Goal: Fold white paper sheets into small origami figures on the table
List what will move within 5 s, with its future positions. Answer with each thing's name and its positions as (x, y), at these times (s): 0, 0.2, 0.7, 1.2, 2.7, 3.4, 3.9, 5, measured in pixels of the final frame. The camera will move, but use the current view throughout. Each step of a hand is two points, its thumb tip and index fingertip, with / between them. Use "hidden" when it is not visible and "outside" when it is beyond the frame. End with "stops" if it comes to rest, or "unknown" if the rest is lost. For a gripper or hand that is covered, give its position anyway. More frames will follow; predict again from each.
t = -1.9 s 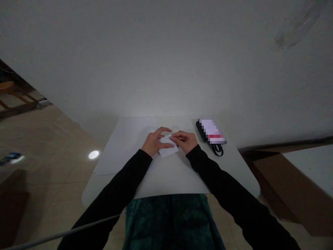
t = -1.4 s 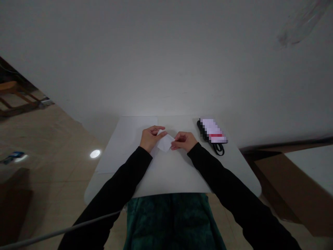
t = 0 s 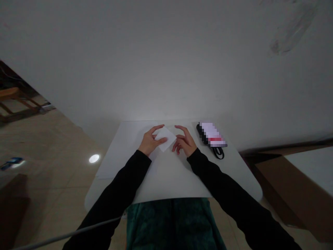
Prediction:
small folded white origami paper: (165, 138) (165, 142) (166, 138) (169, 140) (174, 141) (171, 151) (171, 151) (171, 134)
left hand: (168, 139)/(164, 127) (167, 144)/(163, 128) (165, 135)/(160, 130) (166, 136)/(166, 134) (170, 139)/(171, 131) (169, 150)/(174, 144) (169, 148)/(175, 141) (172, 144)/(171, 137)
right hand: (175, 140)/(174, 130) (177, 147)/(172, 133) (173, 143)/(170, 139) (171, 148)/(169, 142) (171, 145)/(172, 133) (170, 147)/(166, 143) (171, 143)/(168, 143) (174, 141)/(173, 138)

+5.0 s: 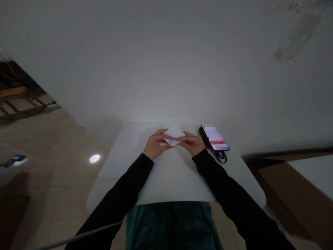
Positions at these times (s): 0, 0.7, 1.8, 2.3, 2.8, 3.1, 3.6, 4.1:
small folded white origami paper: (174, 136) (174, 138) (174, 136) (174, 136) (175, 140) (173, 143) stops
left hand: (174, 146)/(174, 139) (172, 142)/(172, 137) (168, 137)/(166, 134) (168, 135)/(165, 134) (171, 140)/(168, 133) (175, 142)/(172, 141) (172, 139)/(172, 138) (172, 140)/(173, 139)
right hand: (177, 143)/(176, 140) (181, 138)/(180, 138) (183, 136)/(184, 136) (183, 135)/(185, 134) (181, 138)/(185, 139) (180, 140)/(184, 140) (178, 142)/(178, 138) (180, 140)/(180, 141)

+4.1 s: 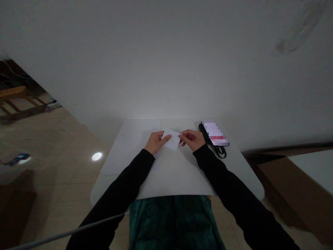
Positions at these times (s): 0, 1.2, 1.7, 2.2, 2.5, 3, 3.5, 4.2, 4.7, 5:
small folded white origami paper: (171, 139) (174, 138) (177, 140) (178, 139) (176, 140) (175, 141) (175, 144) (173, 141) (174, 133) (174, 130)
left hand: (172, 137)/(173, 136) (172, 135)/(171, 132) (173, 136)/(173, 138) (172, 134)/(173, 139) (173, 136)/(172, 138) (175, 139)/(173, 139) (175, 143)/(175, 140) (173, 136)/(171, 139) (171, 136)/(169, 135) (169, 135)/(169, 131)
right hand: (179, 136)/(179, 137) (180, 135)/(179, 137) (177, 136)/(178, 137) (178, 135)/(179, 136) (175, 137)/(176, 139) (175, 138)/(176, 140) (174, 144)/(175, 141) (174, 139)/(175, 141) (178, 137)/(179, 134) (178, 136)/(179, 131)

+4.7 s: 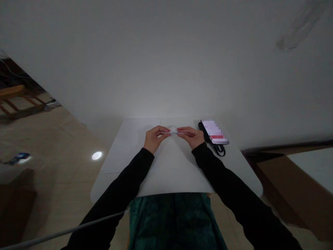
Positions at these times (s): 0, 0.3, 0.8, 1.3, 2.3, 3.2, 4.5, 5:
left hand: (171, 135)/(168, 133) (168, 133)/(168, 130) (172, 137)/(170, 135) (172, 135)/(172, 138) (172, 133)/(167, 137) (175, 140)/(175, 138) (171, 134)/(168, 135) (168, 129)/(163, 131)
right hand: (178, 135)/(179, 133) (178, 135)/(178, 129) (177, 136)/(177, 133) (177, 135)/(179, 135) (180, 131)/(186, 133) (175, 137)/(181, 137) (181, 131)/(185, 130) (181, 131)/(183, 127)

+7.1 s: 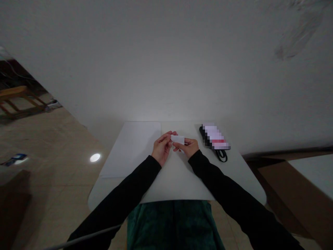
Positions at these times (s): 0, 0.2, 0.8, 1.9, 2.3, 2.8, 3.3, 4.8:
small folded white origami paper: (178, 140) (178, 140) (176, 138) (176, 140) (180, 146) (181, 147) (178, 149) (180, 140)
left hand: (171, 136)/(171, 133) (171, 135)/(172, 132) (170, 133)/(173, 134) (172, 135)/(177, 136) (178, 139)/(184, 138) (178, 139)/(186, 140) (174, 136)/(181, 143) (180, 144)/(180, 143)
right hand: (173, 144)/(173, 141) (173, 143)/(174, 141) (175, 142)/(173, 145) (174, 144)/(179, 154) (177, 139)/(175, 145) (176, 139)/(177, 151) (172, 144)/(175, 157) (182, 135)/(184, 146)

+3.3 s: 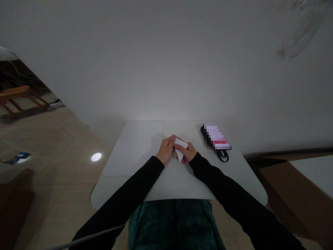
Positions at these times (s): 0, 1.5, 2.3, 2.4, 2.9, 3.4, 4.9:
small folded white origami paper: (180, 149) (181, 139) (181, 137) (180, 138) (176, 141) (176, 143) (177, 143)
left hand: (176, 135)/(183, 143) (181, 144)/(181, 143) (177, 140)/(180, 139) (177, 137)/(180, 137) (175, 139)/(179, 133) (175, 141)/(179, 133) (176, 140)/(179, 136)
right hand: (174, 144)/(177, 156) (183, 135)/(185, 146) (185, 134)/(183, 140) (183, 135)/(182, 140) (180, 138)/(179, 144) (180, 138)/(180, 146) (179, 142)/(181, 137)

